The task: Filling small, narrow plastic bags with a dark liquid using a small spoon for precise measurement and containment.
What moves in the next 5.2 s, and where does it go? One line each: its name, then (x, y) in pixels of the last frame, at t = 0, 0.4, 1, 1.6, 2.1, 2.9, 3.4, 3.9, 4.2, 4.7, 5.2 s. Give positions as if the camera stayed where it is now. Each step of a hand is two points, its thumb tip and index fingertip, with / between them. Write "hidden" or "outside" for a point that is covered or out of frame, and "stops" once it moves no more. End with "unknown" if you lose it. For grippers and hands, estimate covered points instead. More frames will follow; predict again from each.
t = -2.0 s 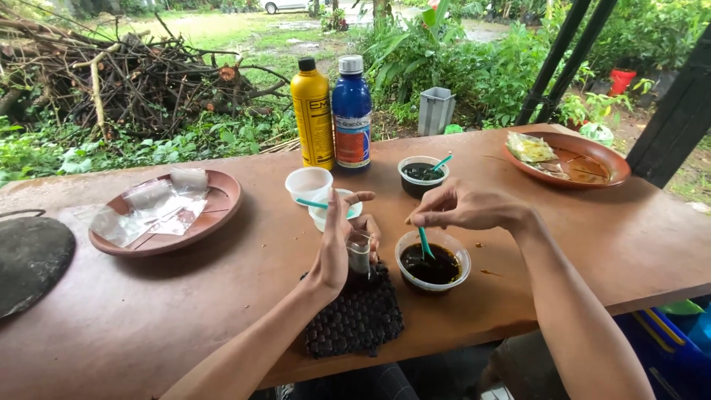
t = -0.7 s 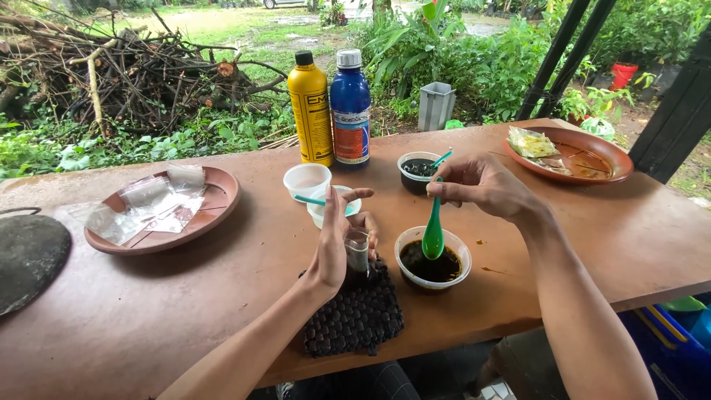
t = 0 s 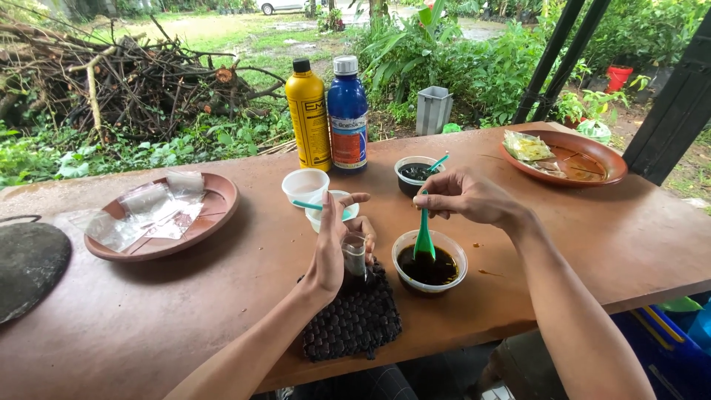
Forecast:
green plastic soup spoon: (424, 233) (427, 230) (411, 204) (355, 218) (404, 190) (421, 239) (408, 264) stops
left hand: (323, 196)/(369, 201) (324, 197)/(368, 201) (326, 198)/(373, 199) (328, 196)/(375, 198) (328, 196)/(374, 199) (325, 196)/(372, 200) (326, 197)/(360, 190) (323, 192)/(360, 188) (323, 190)/(364, 191) (325, 181)/(359, 200) (302, 177)/(354, 210)
right hand: (418, 200)/(416, 206) (418, 195)/(416, 205) (416, 171)/(415, 180) (377, 180)/(375, 188) (424, 146)/(417, 158) (414, 216)/(409, 207) (364, 269)/(356, 227) (354, 266)/(347, 233) (355, 258)/(348, 233) (354, 258)/(344, 231) (352, 245)/(343, 216)

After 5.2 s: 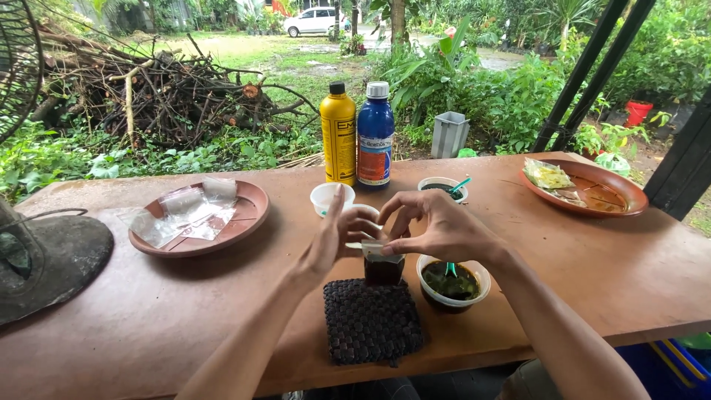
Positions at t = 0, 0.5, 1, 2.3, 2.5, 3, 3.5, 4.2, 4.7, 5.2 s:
green plastic soup spoon: (450, 268) (450, 268) (450, 268) (450, 268) (450, 268) (454, 253) (460, 248) (454, 232) (453, 239) (449, 249)
left hand: (338, 189)/(381, 223) (357, 204)/(409, 242) (360, 211)/(413, 252) (361, 211)/(402, 266) (361, 210)/(403, 263) (356, 210)/(400, 260) (352, 211)/(398, 260) (347, 212)/(396, 257) stops
right hand: (382, 255)/(374, 227) (387, 252)/(379, 224) (381, 266)/(375, 240) (439, 211)/(437, 212) (443, 212)/(444, 231) (439, 244)/(437, 247) (439, 248)/(437, 245) (447, 213)/(447, 214) (446, 214)/(445, 219) (442, 222)/(439, 228)

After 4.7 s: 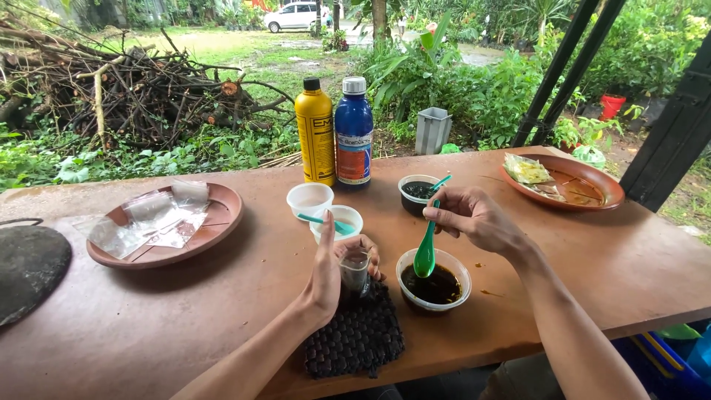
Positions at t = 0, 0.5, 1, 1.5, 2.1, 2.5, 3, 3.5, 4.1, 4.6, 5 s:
green plastic soup spoon: (427, 247) (429, 257) (432, 236) (384, 220) (401, 208) (424, 242) (431, 244) (424, 246) (424, 256) (428, 235) (413, 220)
right hand: (426, 214)/(426, 218) (422, 221)/(420, 227) (431, 205)/(429, 212) (396, 186)/(395, 197) (412, 173)/(411, 186) (426, 205)/(424, 213) (424, 212)/(423, 218) (423, 213)/(421, 220) (416, 221)/(415, 229) (422, 206)/(422, 216) (418, 193)/(415, 201)

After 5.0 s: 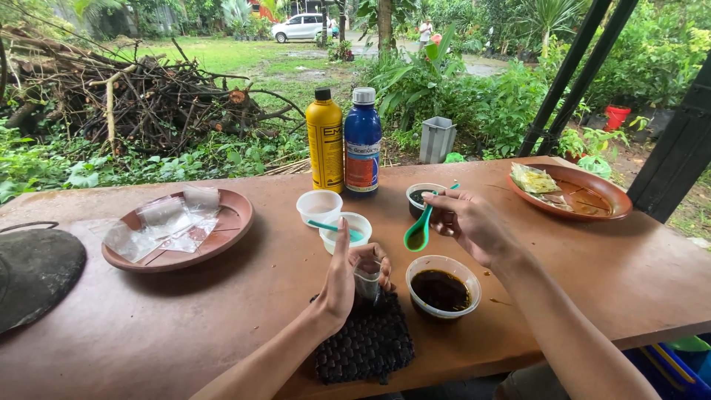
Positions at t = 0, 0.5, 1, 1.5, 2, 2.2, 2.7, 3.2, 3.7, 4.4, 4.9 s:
green plastic soup spoon: (421, 226) (378, 245) (417, 212) (432, 254) (429, 260) (431, 263) (436, 242) (434, 236) (430, 228) (379, 237) (402, 218)
right hand: (426, 199)/(423, 207) (388, 211)/(388, 220) (428, 173)/(426, 191) (424, 216)/(425, 225) (418, 227)/(418, 235) (419, 224)/(421, 235) (429, 208)/(426, 218) (429, 206)/(429, 216) (431, 200)/(431, 210) (389, 197)/(390, 213) (416, 177)/(410, 192)

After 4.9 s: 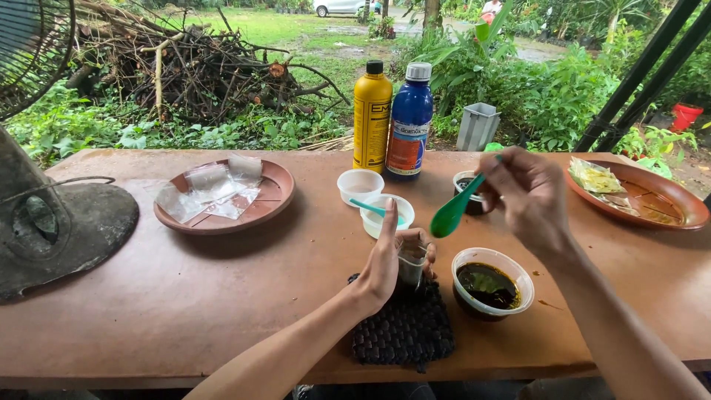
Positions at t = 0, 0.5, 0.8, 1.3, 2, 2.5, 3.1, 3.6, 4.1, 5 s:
green plastic soup spoon: (458, 204) (484, 247) (478, 251) (478, 247) (471, 218) (425, 231) (480, 218) (479, 244) stops
right hand: (479, 162)/(470, 177) (475, 205)/(476, 217) (470, 215)/(470, 224) (469, 208)/(467, 219) (476, 183)/(474, 196) (446, 191)/(443, 204) (497, 174)/(488, 188) (480, 202)/(478, 211) (481, 200)/(477, 209) (486, 208)/(479, 213)

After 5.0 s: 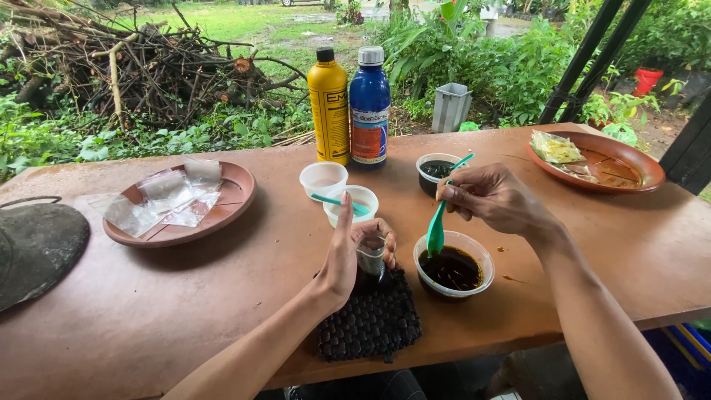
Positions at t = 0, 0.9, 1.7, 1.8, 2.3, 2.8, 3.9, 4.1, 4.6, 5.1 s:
green plastic soup spoon: (437, 226) (452, 239) (436, 209) (425, 208) (383, 217) (443, 185) (446, 233) (445, 237) (450, 236) (451, 231)
right hand: (444, 192)/(437, 196) (437, 200)/(437, 215) (435, 175)/(435, 189) (428, 171)/(428, 187) (392, 186)/(395, 197) (451, 136)/(447, 154) (430, 197)/(430, 206) (426, 203)/(427, 212) (427, 199)/(433, 214) (429, 191)/(433, 205)

